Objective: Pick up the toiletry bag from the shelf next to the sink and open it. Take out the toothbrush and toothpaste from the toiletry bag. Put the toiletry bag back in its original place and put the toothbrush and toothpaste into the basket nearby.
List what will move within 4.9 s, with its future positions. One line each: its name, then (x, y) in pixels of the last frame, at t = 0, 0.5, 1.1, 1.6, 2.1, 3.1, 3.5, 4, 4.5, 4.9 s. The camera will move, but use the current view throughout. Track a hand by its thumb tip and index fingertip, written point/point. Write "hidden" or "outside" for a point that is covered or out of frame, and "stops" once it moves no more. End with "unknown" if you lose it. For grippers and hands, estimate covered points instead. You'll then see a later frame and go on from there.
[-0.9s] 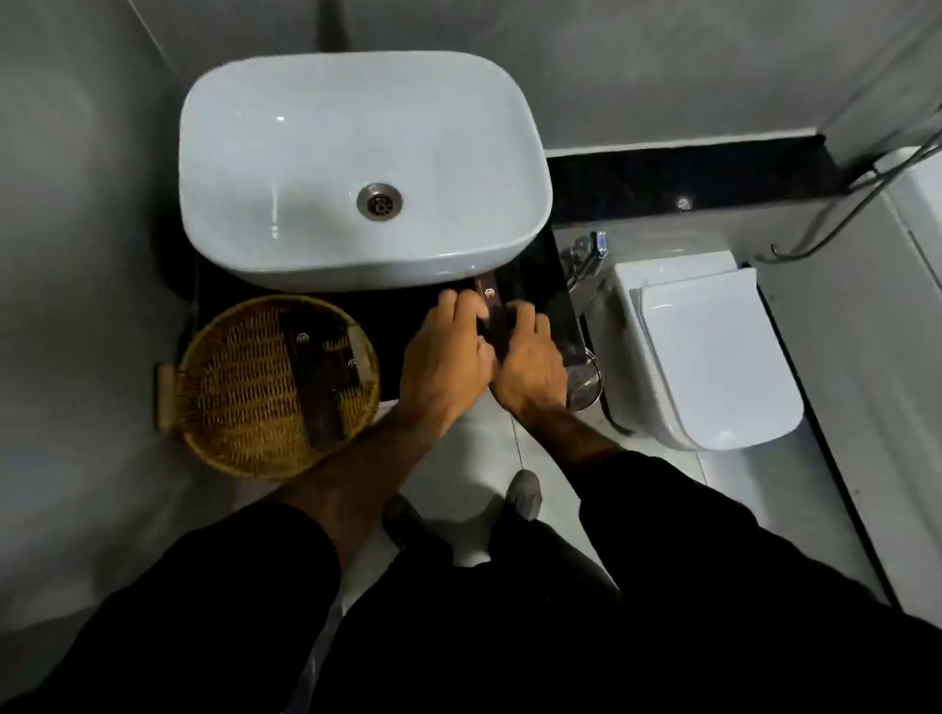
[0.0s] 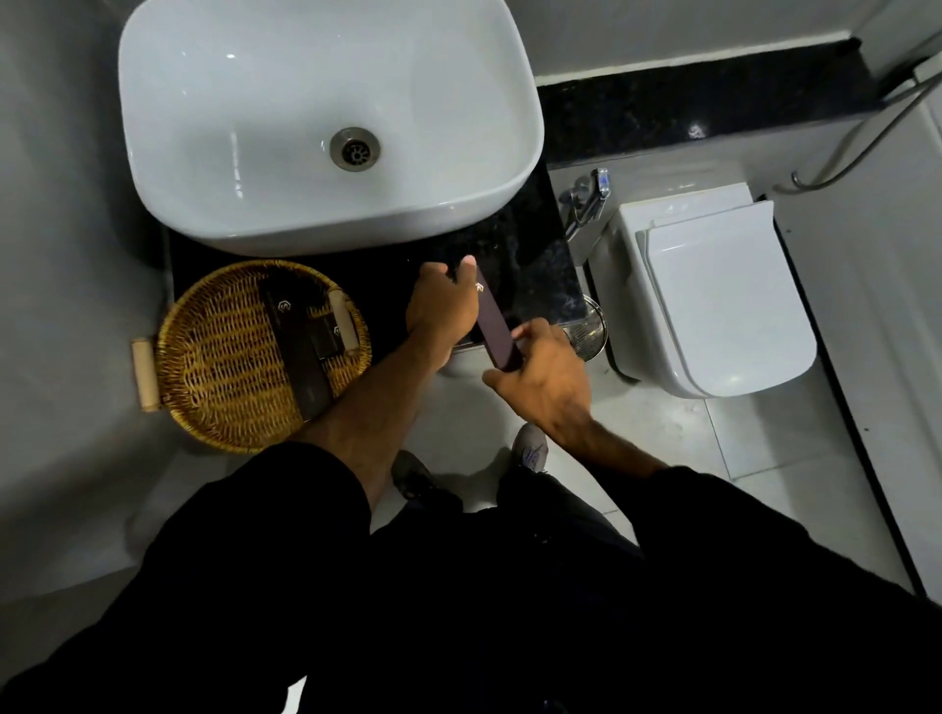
dark brown toiletry packet: (493, 321) (537, 369) (581, 380) (629, 389) (814, 176) (601, 325) (601, 325) hidden hidden hidden
white toothbrush: hidden hidden hidden hidden (543, 382) (586, 407) (572, 395) (461, 377) (292, 389) (255, 353)
small toothpaste tube: hidden hidden hidden (521, 381) (512, 406) (545, 418) (484, 412) (396, 402) (253, 395) (238, 380)
left hand: (467, 257)/(459, 278) (507, 312)/(525, 327) (527, 333)/(551, 347) (517, 337)/(520, 348) (502, 340)/(513, 356) (540, 332)/(552, 361) (511, 314)/(527, 345) (382, 392)/(384, 349) (245, 384)/(231, 351) (243, 357)/(198, 348)
right hand: (484, 376)/(513, 342) (534, 428)/(568, 382) (645, 410)/(611, 358) (675, 422)/(632, 365) (780, 258)/(789, 233) (637, 309)/(628, 316) (546, 388)/(536, 386) (446, 353)/(415, 366) (276, 381)/(269, 366) (242, 350)/(250, 349)

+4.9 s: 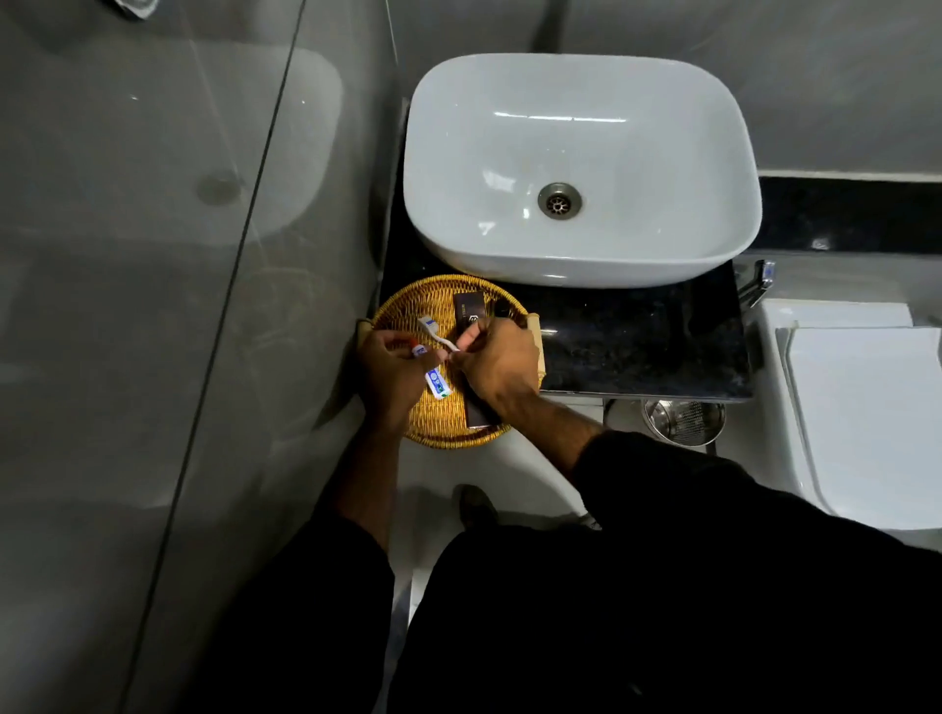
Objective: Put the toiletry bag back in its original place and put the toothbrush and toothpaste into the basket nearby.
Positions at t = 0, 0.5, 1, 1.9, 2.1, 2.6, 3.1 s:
white toothbrush: (461, 355) (443, 354) (454, 364) (450, 368) stops
small toothpaste tube: (433, 375) (423, 358) (421, 349) (434, 359) (434, 360) (425, 353) hidden
left hand: (445, 356)/(409, 339) (434, 352)/(419, 346) (424, 344)/(413, 338) (420, 355)/(411, 349) (442, 367)/(421, 356) (436, 361)/(411, 352) (428, 346)/(415, 351)
right hand: (448, 350)/(460, 351) (447, 351)/(438, 351) (441, 359)/(437, 357) (462, 367)/(458, 356) (463, 366)/(466, 361) (458, 370)/(466, 362) (448, 364)/(455, 366)

